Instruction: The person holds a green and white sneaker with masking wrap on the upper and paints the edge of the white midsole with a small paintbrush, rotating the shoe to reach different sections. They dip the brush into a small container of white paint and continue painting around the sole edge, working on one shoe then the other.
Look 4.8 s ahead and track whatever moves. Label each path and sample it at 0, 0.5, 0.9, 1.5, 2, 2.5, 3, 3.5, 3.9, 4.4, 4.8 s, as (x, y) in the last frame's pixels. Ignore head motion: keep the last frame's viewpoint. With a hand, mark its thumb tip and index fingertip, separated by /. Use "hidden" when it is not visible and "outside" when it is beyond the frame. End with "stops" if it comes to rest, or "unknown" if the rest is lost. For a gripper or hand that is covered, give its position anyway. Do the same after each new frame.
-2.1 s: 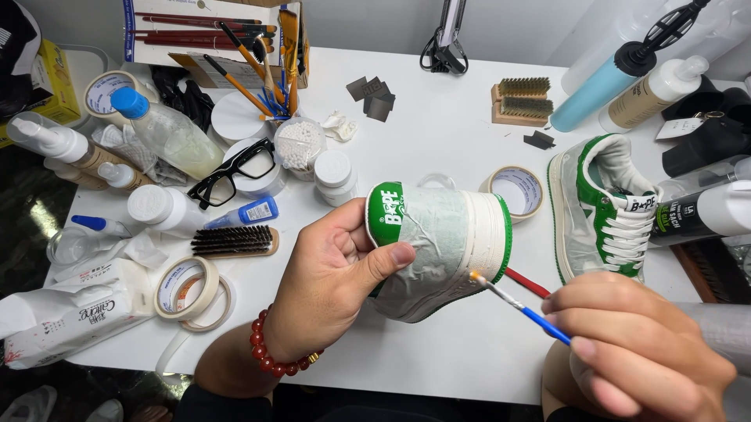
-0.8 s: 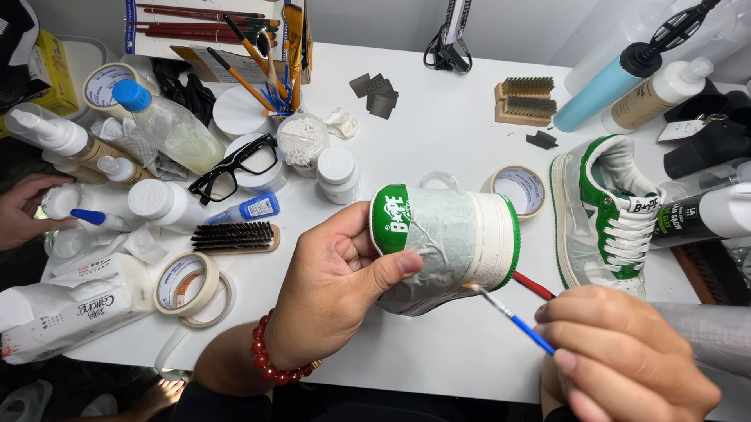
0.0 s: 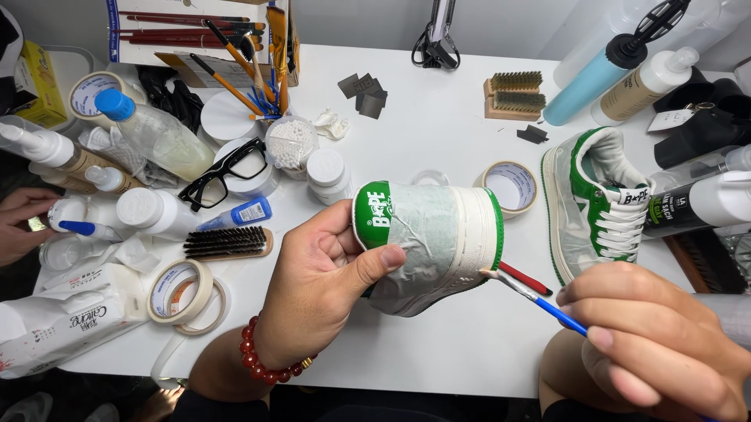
green and white sneaker with masking wrap: (427, 244) (427, 242) (430, 244) (433, 244) (438, 251) (437, 249) (438, 248) (441, 253) (443, 256) (451, 261) (452, 262)
small blue-handled paintbrush: (577, 327) (583, 334) (571, 347) (556, 327) (578, 314) (558, 341) (564, 337) (581, 333) (595, 339) (592, 332) (583, 341)
left hand: (398, 251)/(407, 214) (397, 250)/(406, 210) (398, 255)/(408, 211) (406, 264)/(413, 220) (413, 281)/(420, 235) (411, 277)/(417, 229) (411, 277)/(417, 229) (418, 284)/(425, 240) (423, 293)/(428, 248) (428, 300)/(430, 258) (432, 300)/(434, 261)
right hand: (611, 380)/(614, 329) (605, 388)/(604, 344) (586, 392)/(593, 352) (576, 374)/(573, 330) (609, 358)/(609, 311) (579, 401)/(574, 345) (585, 394)/(583, 344) (634, 387)/(614, 328) (658, 403)/(633, 342) (636, 376)/(625, 332) (618, 392)/(609, 348)

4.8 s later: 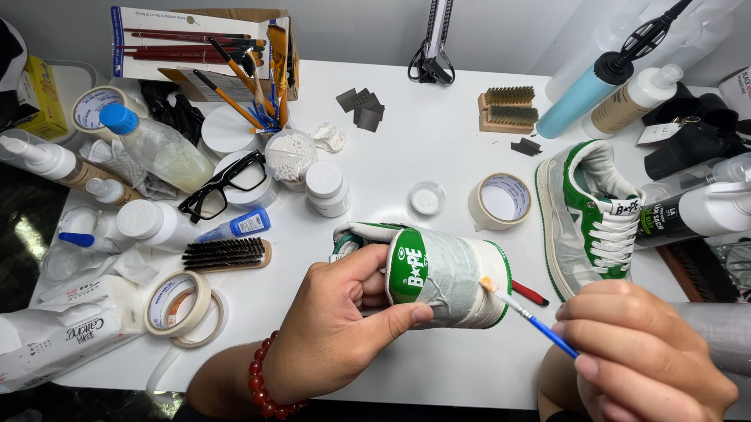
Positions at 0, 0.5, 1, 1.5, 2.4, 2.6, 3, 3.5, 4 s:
green and white sneaker with masking wrap: (444, 274) (437, 263) (420, 250) (418, 238) (424, 241) (424, 242) (423, 242) (415, 243) (404, 241)
small blue-handled paintbrush: (569, 351) (547, 369) (524, 355) (526, 331) (540, 353) (526, 352) (513, 354) (492, 348) (505, 338)
left hand: (424, 312)/(426, 273) (414, 295)/(421, 251) (400, 270)/(405, 225) (403, 265)/(404, 213) (408, 273)/(406, 222) (408, 275)/(407, 224) (408, 273)/(406, 219) (387, 250)/(395, 218) (357, 217)/(375, 199)
right hand: (603, 400)/(594, 357) (535, 367)/(563, 368) (536, 400)/(540, 353) (544, 356)/(550, 327) (540, 364)/(557, 356) (524, 363)/(533, 352) (508, 345)/(524, 357) (488, 348)/(503, 345) (524, 367)/(527, 334)

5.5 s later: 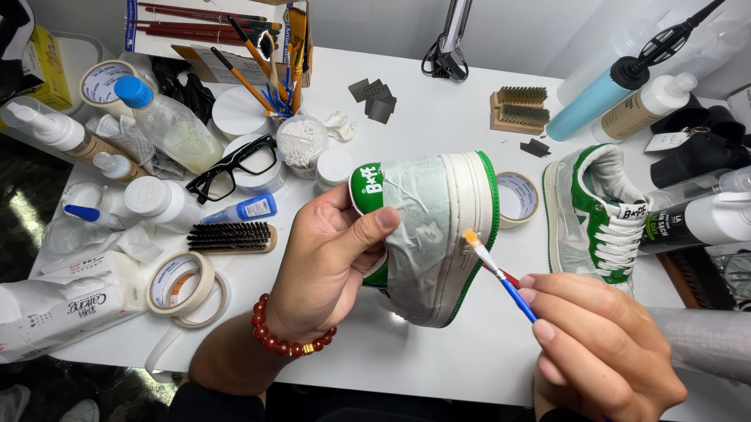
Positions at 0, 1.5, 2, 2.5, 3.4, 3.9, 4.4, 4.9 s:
green and white sneaker with masking wrap: (429, 234) (460, 280) (462, 284) (461, 274) (424, 256) (385, 276) (380, 288) (372, 285)
small blue-handled paintbrush: (530, 315) (640, 362) (669, 320) (674, 264) (657, 289) (587, 271) (605, 298) (594, 331)
left hand: (385, 209)/(401, 190) (444, 334)/(439, 283) (440, 348)/(439, 299) (435, 343)/(432, 289) (396, 358)/(396, 324) (376, 400)/(375, 390) (366, 409)/(380, 403) (361, 414)/(384, 404)
right hand: (533, 335)/(546, 314) (705, 394)/(653, 350) (726, 332)/(660, 303) (717, 254)/(651, 247) (680, 294)/(618, 278) (574, 278)/(537, 277) (592, 305)/(549, 308) (565, 341)/(542, 344)

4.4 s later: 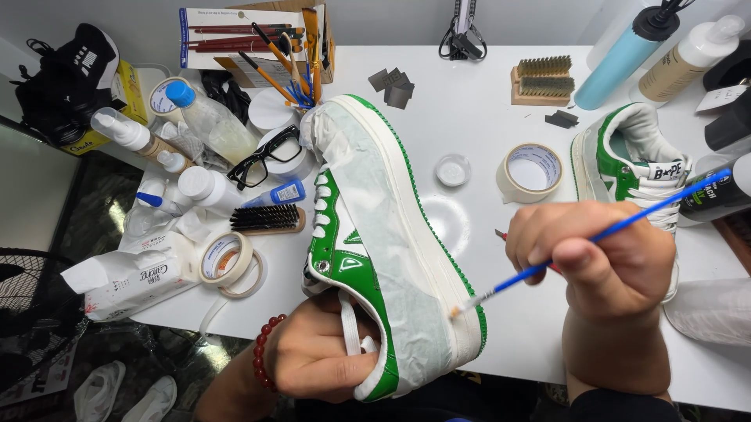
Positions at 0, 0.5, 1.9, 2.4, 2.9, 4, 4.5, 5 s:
green and white sneaker with masking wrap: (391, 252) (385, 251) (386, 253) (393, 260) (405, 267) (377, 292) (387, 300) (401, 305)
small blue-handled paintbrush: (593, 240) (585, 274) (536, 201) (530, 180) (538, 156) (510, 141) (507, 173) (528, 138)
left hand: (380, 361)/(388, 351) (376, 367)/(393, 353) (386, 375)/(397, 360) (386, 376)/(407, 366) (392, 390)/(410, 373) (331, 395)/(328, 361) (349, 405)/(348, 388) outside/(370, 410)
right hand: (576, 246)/(543, 257) (553, 283)/(539, 293) (508, 194)/(502, 216) (508, 176)/(498, 195) (522, 150)/(507, 162) (514, 128)/(496, 146) (502, 171)/(488, 191) (515, 133)/(502, 146)

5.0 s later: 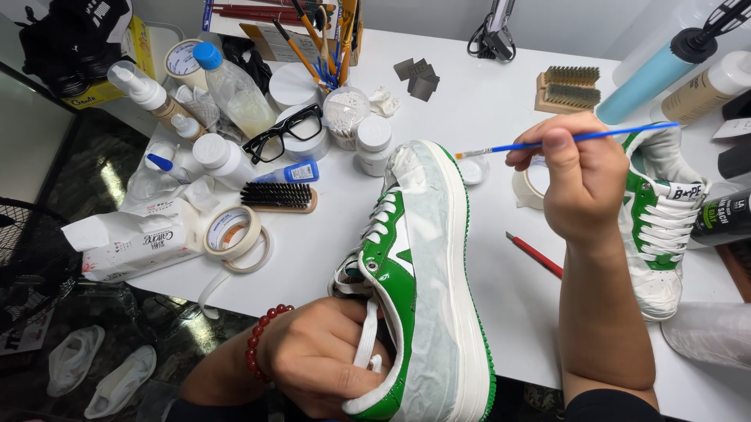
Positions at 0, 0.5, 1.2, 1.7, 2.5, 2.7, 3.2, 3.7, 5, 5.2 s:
green and white sneaker with masking wrap: (425, 287) (417, 274) (417, 265) (418, 264) (407, 244) (405, 236) (403, 229) (401, 233) (394, 225) (396, 223)
small blue-handled paintbrush: (568, 138) (570, 251) (575, 208) (596, 268) (615, 206) (612, 294) (568, 341) (613, 283) (595, 362) (618, 311)
left hand: (370, 398)/(388, 386) (375, 391)/(390, 368) (379, 376)/(391, 359) (382, 379)/(394, 360) (378, 342)/(379, 323) (384, 333)/(385, 296) (388, 322)/(387, 285) (389, 334)/(387, 296) (383, 314)/(377, 262) (387, 313)/(381, 266)
right hand: (556, 131)/(539, 144) (533, 254)/(519, 257) (556, 211)/(532, 216) (558, 269)/(534, 266) (606, 202)/(572, 204) (663, 317)/(618, 281) (591, 376)/(591, 340) (671, 302)/(618, 261) (628, 409)/(604, 344) (684, 345)/(636, 284)

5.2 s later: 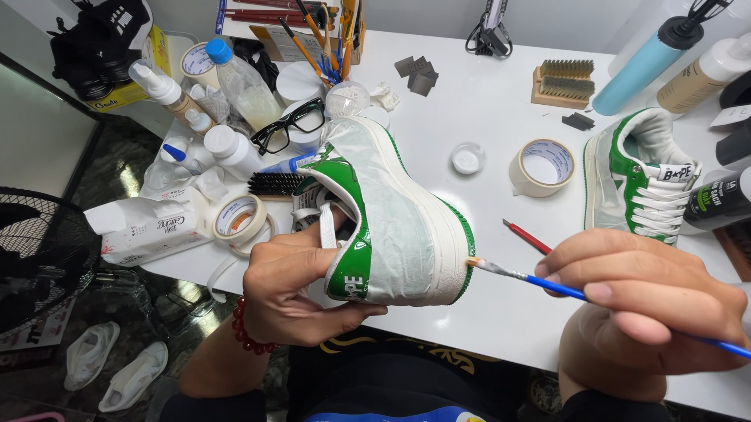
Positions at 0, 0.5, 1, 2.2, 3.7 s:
green and white sneaker with masking wrap: (387, 220) (395, 216) (382, 207) (372, 168) (374, 185)
small blue-handled paintbrush: (593, 299) (537, 354) (538, 345) (513, 281) (542, 237)
left hand: (378, 307)/(372, 260) (386, 284)/(376, 241) (376, 257)/(371, 217) (299, 147)/(328, 134) (272, 157)/(312, 151)
right hand: (651, 327)/(611, 274) (546, 387)/(555, 349) (543, 381)/(549, 347) (481, 259)/(484, 238) (560, 241)/(534, 222)

